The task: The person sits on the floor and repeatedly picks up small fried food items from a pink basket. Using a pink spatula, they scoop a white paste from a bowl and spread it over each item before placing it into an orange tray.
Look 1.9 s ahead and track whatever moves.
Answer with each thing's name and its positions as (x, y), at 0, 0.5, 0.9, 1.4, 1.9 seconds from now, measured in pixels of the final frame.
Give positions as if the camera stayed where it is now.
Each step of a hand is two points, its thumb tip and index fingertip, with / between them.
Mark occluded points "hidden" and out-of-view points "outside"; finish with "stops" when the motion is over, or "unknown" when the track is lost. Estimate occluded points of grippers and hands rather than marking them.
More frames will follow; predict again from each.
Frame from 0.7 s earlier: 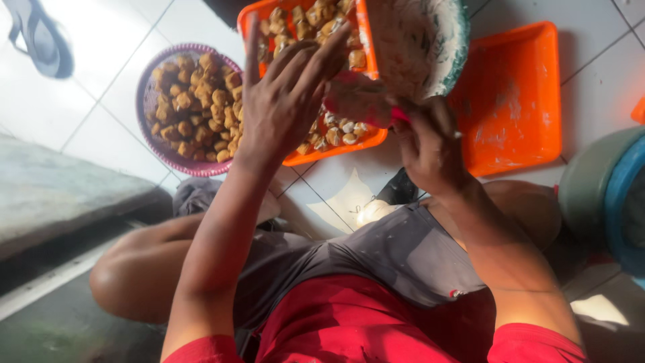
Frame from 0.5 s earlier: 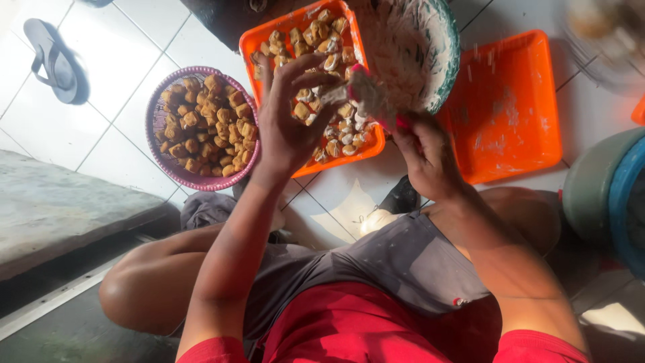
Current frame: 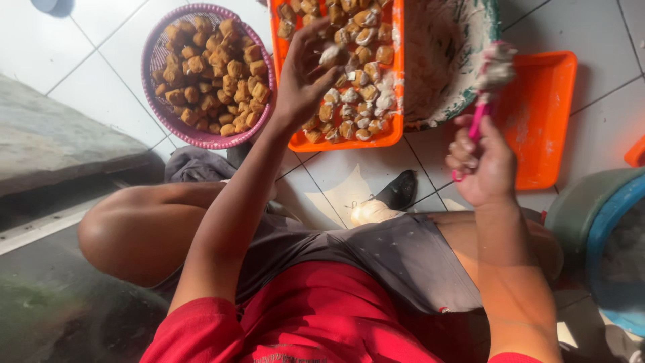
pink spatula: (484, 101) (475, 110) (476, 102) (454, 102) (498, 101)
plain fried tofu piece: hidden hidden hidden (211, 96) (456, 132)
left hand: (340, 72)/(323, 27) (322, 40)/(287, 12) (241, 101)/(228, 92) (216, 94)/(209, 88) (435, 139)/(434, 133)
right hand: (488, 117)/(462, 122) (486, 121)/(462, 126) (488, 118)/(467, 129) (463, 111)/(446, 119) (456, 136)/(462, 133)

